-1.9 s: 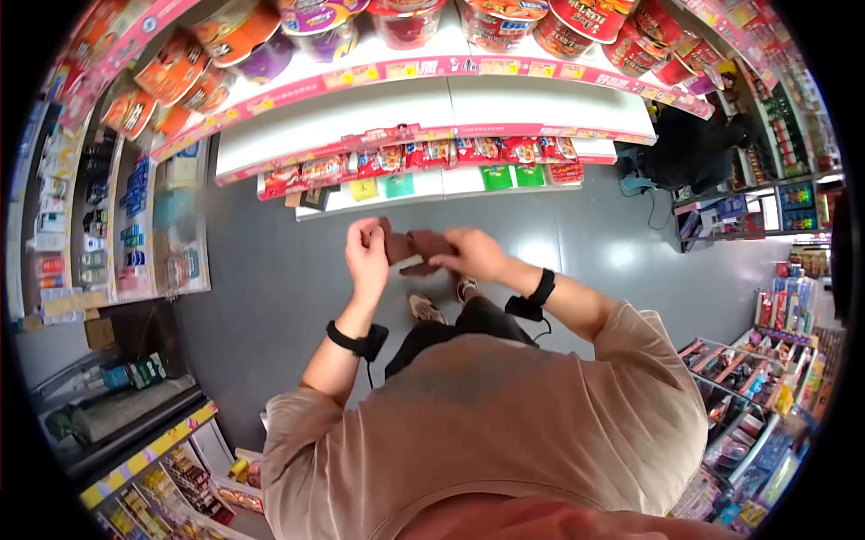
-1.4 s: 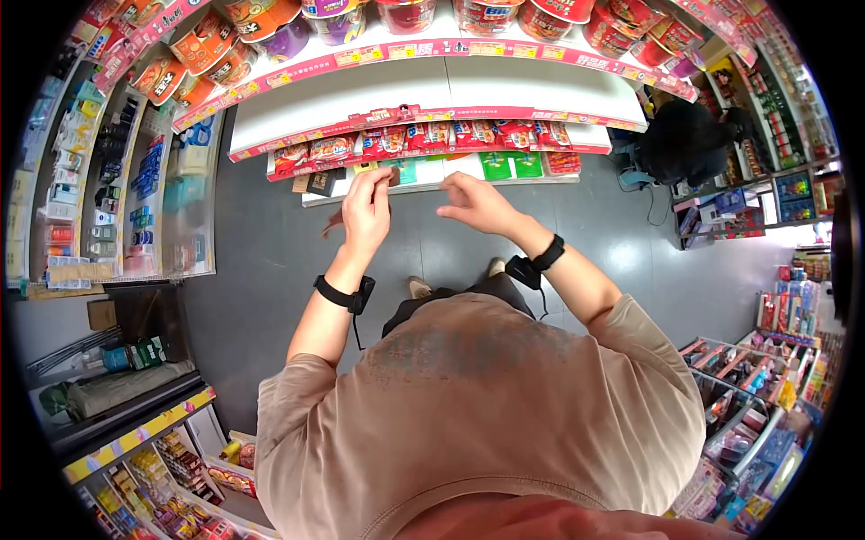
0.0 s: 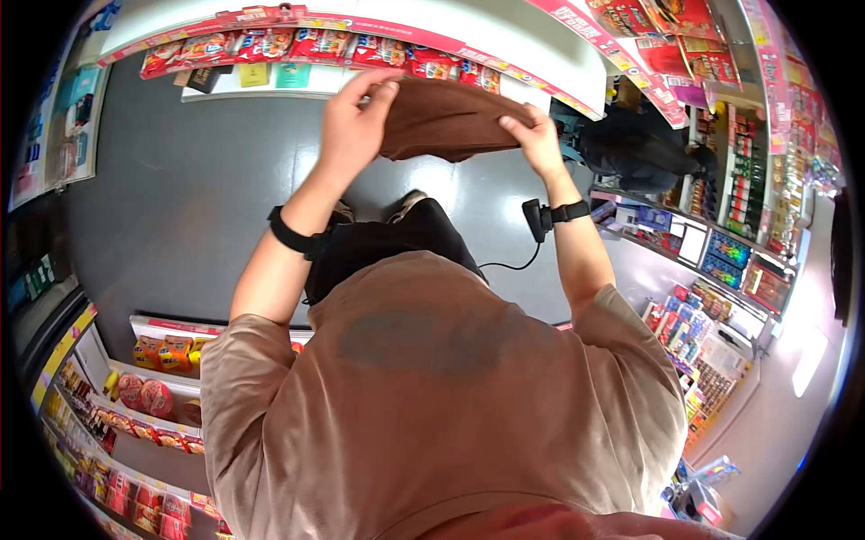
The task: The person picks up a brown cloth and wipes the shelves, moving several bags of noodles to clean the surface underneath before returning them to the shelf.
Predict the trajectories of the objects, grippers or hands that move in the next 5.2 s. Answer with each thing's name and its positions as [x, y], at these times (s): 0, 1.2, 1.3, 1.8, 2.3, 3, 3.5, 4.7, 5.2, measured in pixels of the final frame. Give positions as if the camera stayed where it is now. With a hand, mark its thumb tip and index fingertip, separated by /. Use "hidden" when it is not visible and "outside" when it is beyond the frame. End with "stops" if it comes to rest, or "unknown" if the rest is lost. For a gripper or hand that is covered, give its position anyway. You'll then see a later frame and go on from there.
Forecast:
brown cloth: [449, 119] [584, 80] [580, 82] [586, 76] [526, 25] [560, 51] [486, 23] [587, 69] [554, 65]
left hand: [396, 87]/[402, 75] [568, 98]/[561, 89] [552, 113]/[546, 104] [489, 170]/[485, 166] [465, 214]/[464, 214] [452, 233]/[452, 232] [438, 225]/[441, 227] [341, 234]/[343, 236] [338, 240]/[339, 242]
right hand: [503, 122]/[505, 109] [609, 49]/[614, 48] [596, 54]/[607, 49] [581, 59]/[594, 49] [502, 3]/outside [558, 40]/[566, 29] [504, 8]/outside [598, 75]/[605, 69] [554, 72]/[560, 63]

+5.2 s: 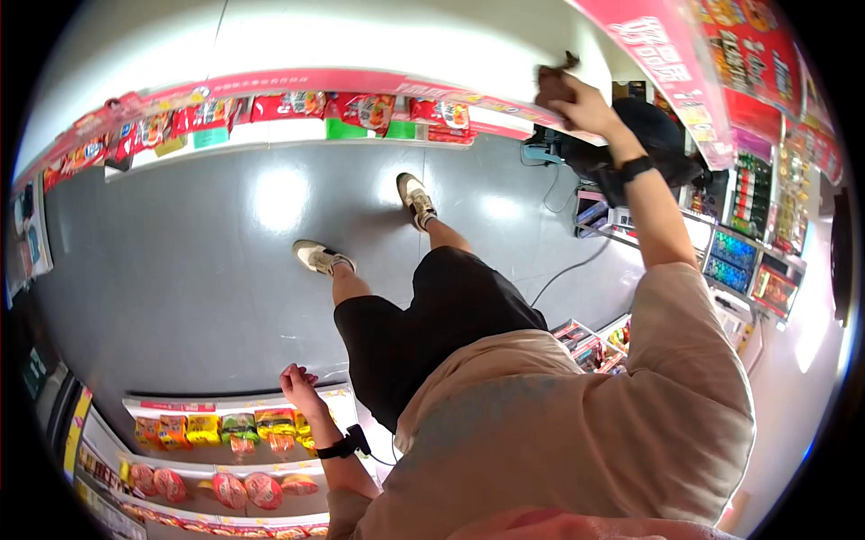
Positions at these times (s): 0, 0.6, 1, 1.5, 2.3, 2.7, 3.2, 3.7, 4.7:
brown cloth: [553, 85] [589, 32] [563, 11] outside outside [177, 23] outside outside [157, 15]
left hand: [292, 365]/[294, 366] [274, 371]/[276, 371] [305, 387]/[310, 388] [288, 391]/[290, 392] [261, 410]/[264, 411] [250, 418]/[256, 420] [218, 418]/[222, 418] [181, 425]/[185, 426] [128, 410]/[134, 411]
right hand: [554, 97]/[561, 80] [601, 43]/[605, 30] [560, 3]/[573, 3] outside outside [176, 16]/outside outside outside outside

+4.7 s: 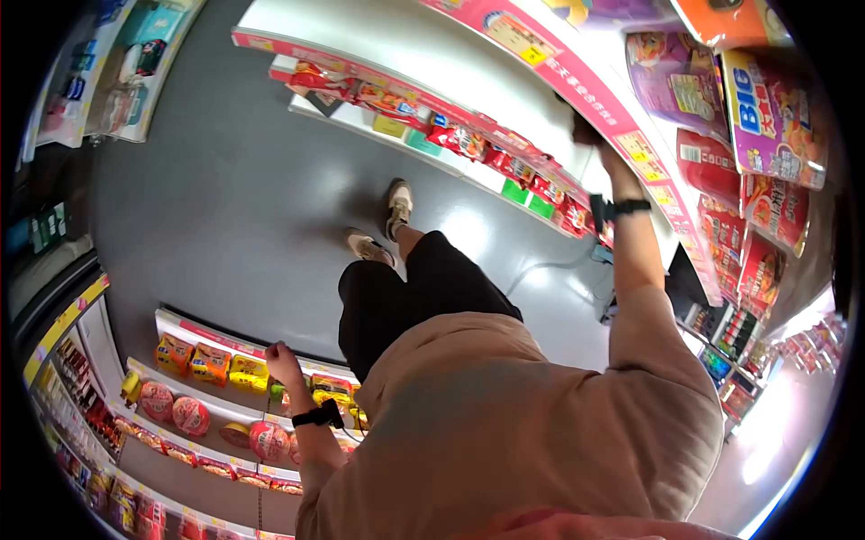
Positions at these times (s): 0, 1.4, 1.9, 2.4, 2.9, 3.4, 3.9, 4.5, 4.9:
brown cloth: [584, 128] [505, 66] [218, 10] [535, 43] outside outside outside outside outside
left hand: [281, 343]/[282, 346] [176, 330]/[180, 333] [199, 332]/[203, 335] [225, 358]/[227, 361] [223, 332]/[226, 336] [227, 341]/[228, 347] [223, 330]/[225, 334] [232, 343]/[233, 349] [228, 340]/[229, 347]
right hand: [605, 117]/[607, 106] [520, 46]/[517, 54] outside [535, 29]/[551, 40] outside outside outside outside outside

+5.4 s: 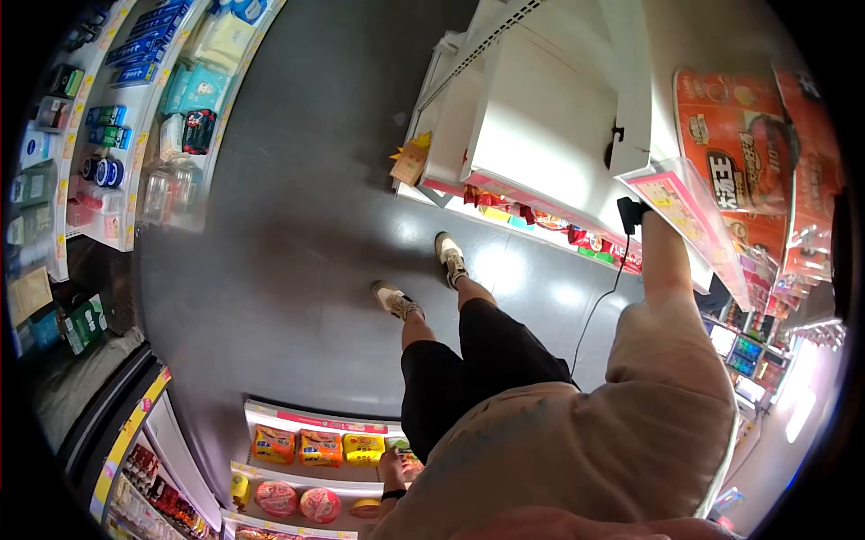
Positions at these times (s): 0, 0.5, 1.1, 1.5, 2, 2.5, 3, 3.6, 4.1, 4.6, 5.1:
brown cloth: [611, 148] [531, 95] [415, 94] [436, 283] [534, 400] [603, 411] [626, 410] [596, 455] [606, 476] [577, 465] [591, 461]
left hand: [393, 445]/[400, 450] [387, 442]/[394, 446] [410, 460]/[416, 467] [362, 459]/[366, 462] [322, 413]/[322, 416] [383, 439]/[381, 440] [462, 488]/[457, 488] [579, 456]/[576, 451] [589, 489]/[586, 494] [576, 480]/[580, 479] [579, 486]/[586, 489]
right hand: [619, 129]/[623, 126] [543, 75]/[541, 66] [424, 83]/[428, 68] [444, 281]/[437, 227] [540, 404]/[541, 378] [602, 424]/[601, 402] [613, 431]/[620, 424] [617, 455]/[615, 455] [623, 468]/[615, 464] [579, 463]/[575, 455] [591, 452]/[593, 449]

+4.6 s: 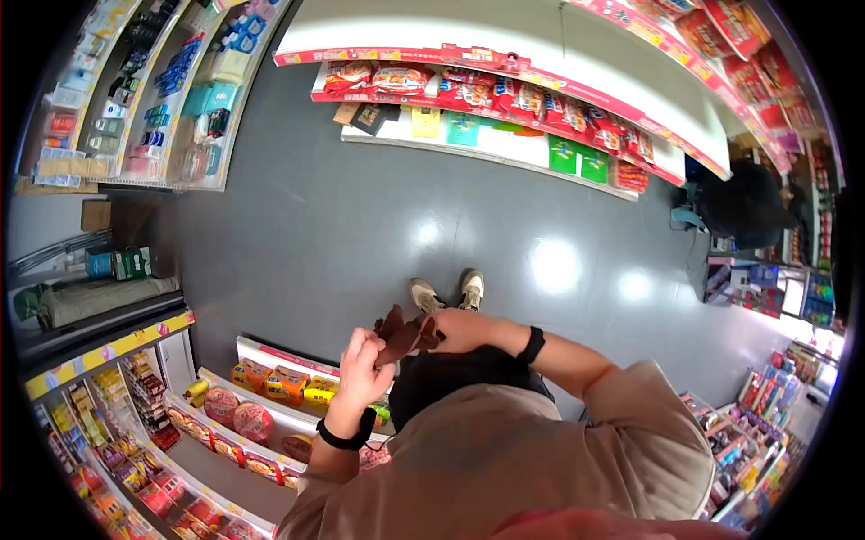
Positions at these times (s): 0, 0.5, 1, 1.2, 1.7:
brown cloth: [404, 336] [386, 301] [518, 228] [551, 210] [615, 182]
left hand: [385, 357]/[380, 345] [341, 331]/[336, 328] [468, 295]/[482, 289] [525, 251]/[527, 224] [585, 211]/[578, 194]
right hand: [434, 353]/[428, 338] [426, 314]/[416, 300] [546, 198]/[534, 184] [576, 191]/[561, 190] [645, 178]/[631, 162]

